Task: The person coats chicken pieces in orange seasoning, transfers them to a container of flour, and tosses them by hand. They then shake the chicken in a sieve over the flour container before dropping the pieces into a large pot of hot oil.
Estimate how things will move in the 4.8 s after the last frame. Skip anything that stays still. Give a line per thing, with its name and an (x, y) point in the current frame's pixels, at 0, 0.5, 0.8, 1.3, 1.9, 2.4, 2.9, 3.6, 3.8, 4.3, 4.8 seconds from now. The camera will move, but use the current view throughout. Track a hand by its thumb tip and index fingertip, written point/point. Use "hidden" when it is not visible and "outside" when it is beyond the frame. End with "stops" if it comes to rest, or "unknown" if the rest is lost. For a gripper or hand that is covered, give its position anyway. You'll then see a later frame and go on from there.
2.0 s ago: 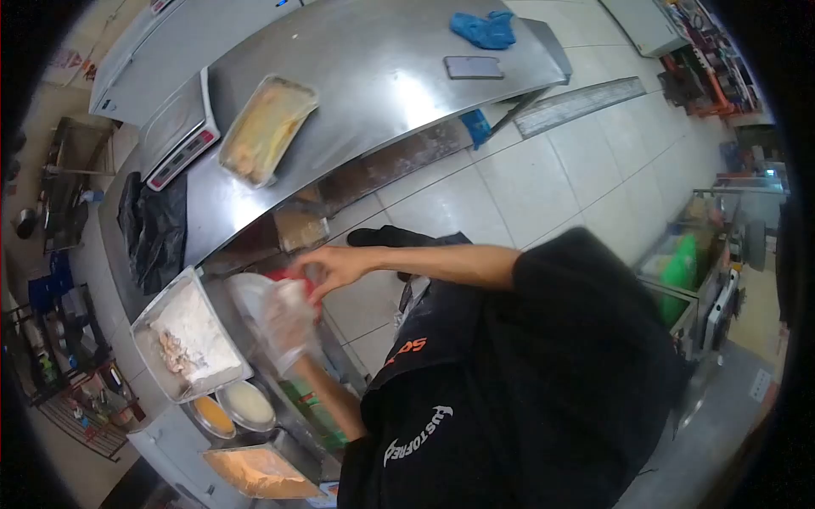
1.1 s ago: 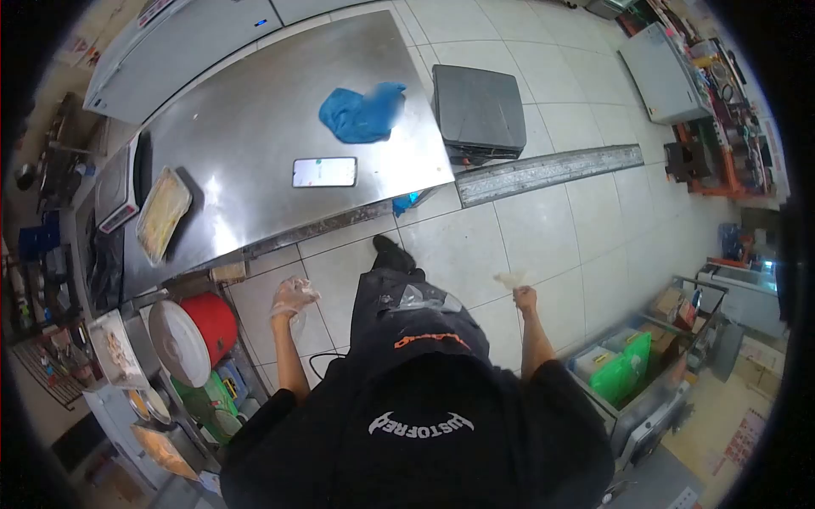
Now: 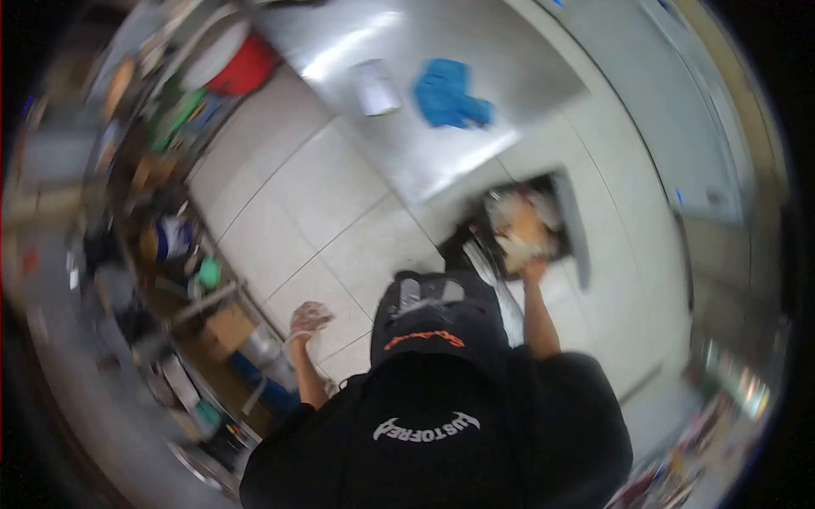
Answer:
crumpled whitish disposable glove: (517, 251) (460, 254) hidden hidden hidden hidden hidden hidden hidden hidden hidden
clear plastic glove: hidden hidden hidden hidden (132, 86) (132, 86) (137, 73) (141, 84) (142, 72) (135, 66) (141, 73)
left hand: (326, 315)/(323, 309) (320, 380)/(314, 377) (243, 324)/(238, 319) (220, 316)/(222, 318) (138, 246)/(138, 249) (86, 132)/(85, 132) (89, 115)/(89, 113) (90, 116)/(91, 115) (90, 124)/(90, 123) (87, 103)/(88, 100) (96, 90)/(97, 87)
right hand: (526, 259)/(529, 257) (394, 262)/(398, 260) (297, 237)/(304, 239) (144, 210)/(146, 206) (115, 137)/(120, 138) (103, 90)/(106, 87) (103, 78)/(102, 80) (108, 93)/(113, 85) (107, 85)/(111, 83) (98, 75)/(98, 77) (105, 75)/(109, 69)

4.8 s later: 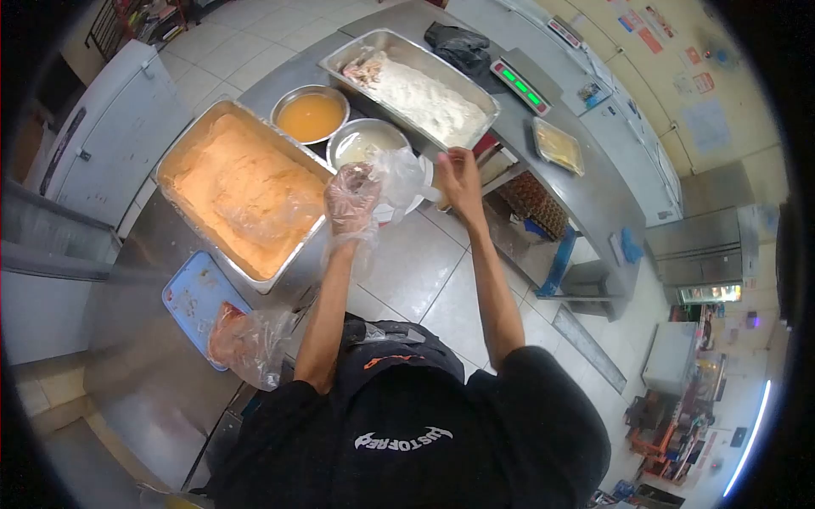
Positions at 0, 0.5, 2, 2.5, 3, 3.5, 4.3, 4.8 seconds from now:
clear plastic glove: (400, 181) (480, 242) (453, 193) (419, 214) (417, 250) hidden hidden hidden
metal mesh sieve with wire handle: hidden hidden hidden hidden hidden hidden (432, 244) (454, 57)
left hand: (379, 182)/(369, 170) (528, 268)/(520, 260) (539, 242)/(534, 235) (487, 223)/(482, 222) (467, 239)/(461, 237) (420, 324)/(416, 327) (388, 370)/(371, 371) (433, 135)/(419, 122)
right hand: (446, 157)/(455, 149) (545, 267)/(539, 276) (545, 214)/(528, 204) (480, 196)/(465, 193) (435, 239)/(421, 232) (326, 274)/(320, 267) (540, 243)/(533, 242) (499, 88)/(495, 95)

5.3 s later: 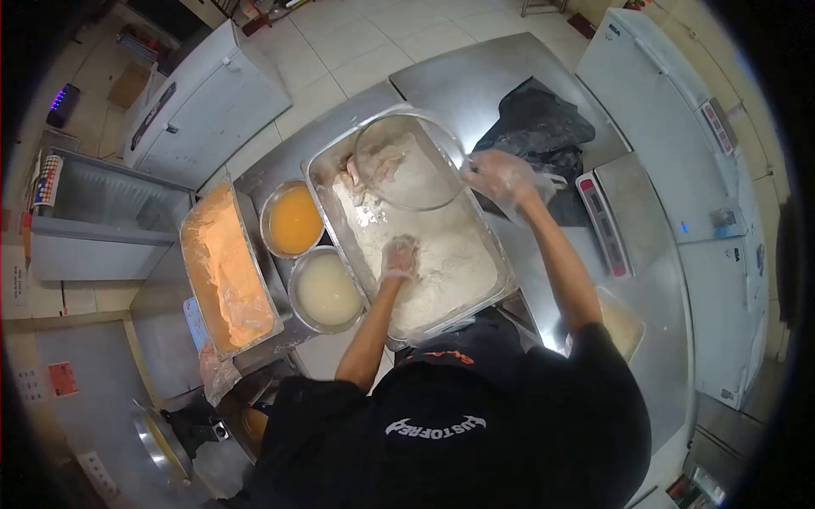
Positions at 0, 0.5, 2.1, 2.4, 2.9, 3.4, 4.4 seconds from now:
metal mesh sieve with wire handle: (410, 162) (385, 192) stops
left hand: (415, 250)/(413, 242) (393, 259)/(382, 249) (389, 262)/(374, 251) (404, 267)/(400, 254) (409, 274)/(417, 279) (361, 242)/(364, 231) (418, 284)/(418, 287)
right hand: (465, 174)/(475, 168) (418, 205)/(428, 197) (440, 234)/(430, 231) (439, 242)/(424, 246) (452, 260)/(439, 262) (447, 201)/(432, 196) (457, 267)/(455, 255)

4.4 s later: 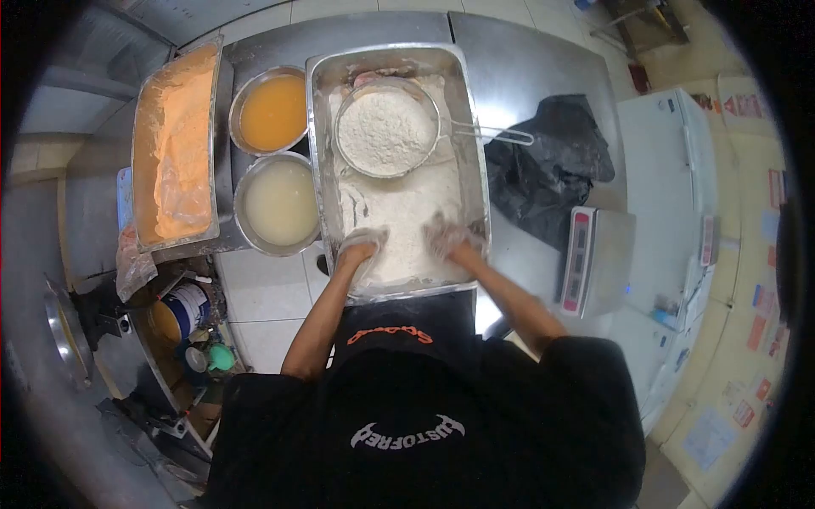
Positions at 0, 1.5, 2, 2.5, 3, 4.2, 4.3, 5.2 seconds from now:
left hand: (383, 239)/(379, 240) (377, 230)/(371, 215) (376, 243)/(371, 228) (378, 236)/(381, 234) (333, 169)/(345, 156) (388, 240)/(390, 230) (384, 219)/(381, 203) (389, 223)/(396, 214)
right hand: (430, 238)/(431, 224) (397, 205)/(390, 195) (397, 243)/(390, 231) (397, 234)/(398, 219) (427, 184)/(433, 163) (394, 226)/(392, 222) (399, 206)/(393, 197) (414, 132)/(395, 108)

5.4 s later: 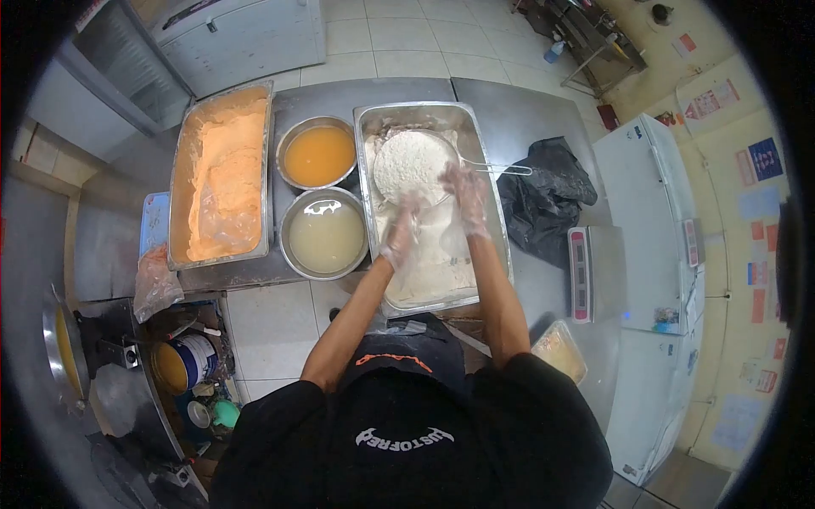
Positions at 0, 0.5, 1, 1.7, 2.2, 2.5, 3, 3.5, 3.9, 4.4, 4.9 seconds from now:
metal mesh sieve with wire handle: (415, 168) (415, 168) (415, 168) (428, 183) (435, 193) (441, 209) (439, 211) (437, 211) (439, 205) (437, 207) (430, 204)
left hand: (413, 198)/(422, 192) (397, 163)/(423, 160) (381, 188)/(391, 183) (387, 237)/(392, 236) (380, 226)/(390, 220) (380, 226)/(400, 214) (387, 221)/(393, 206) (387, 226)/(384, 213) (393, 225)/(379, 208) (394, 237)/(384, 217) (393, 234)/(381, 213)
right hand: (461, 168)/(451, 168) (425, 238)/(430, 254) (423, 218)/(427, 191) (443, 226)/(452, 240) (457, 265)/(446, 273) (454, 274)/(448, 286) (454, 274)/(450, 282) (453, 279)/(448, 287) (451, 271)/(447, 284) (450, 279)/(448, 292) (447, 280)/(441, 290)

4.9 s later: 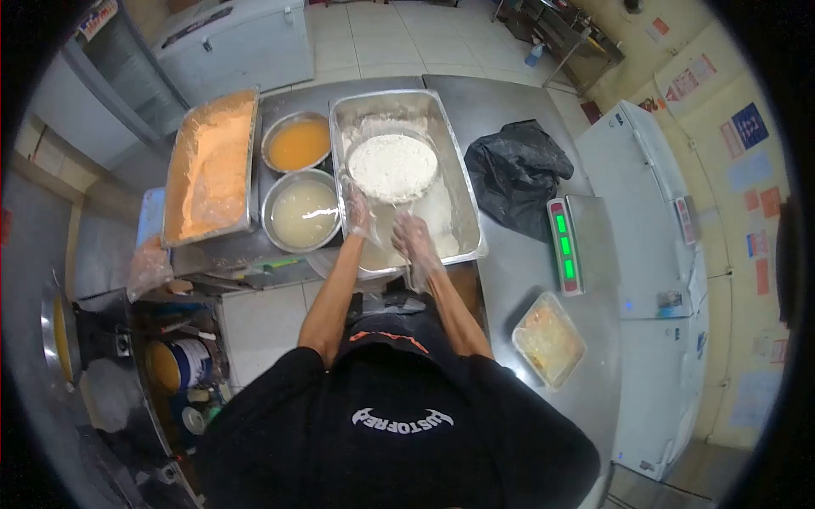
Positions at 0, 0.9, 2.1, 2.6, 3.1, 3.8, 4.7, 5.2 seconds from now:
metal mesh sieve with wire handle: (393, 168) (405, 171) (411, 163) (405, 160) (400, 159) (400, 163) (399, 152) (398, 152)
right hand: (410, 231)/(406, 242) (408, 222)/(405, 235) (414, 215)/(410, 229) (414, 210)/(407, 222) (407, 213)/(405, 229) (409, 207)/(405, 225) (420, 193)/(411, 206) (415, 198)/(403, 208)

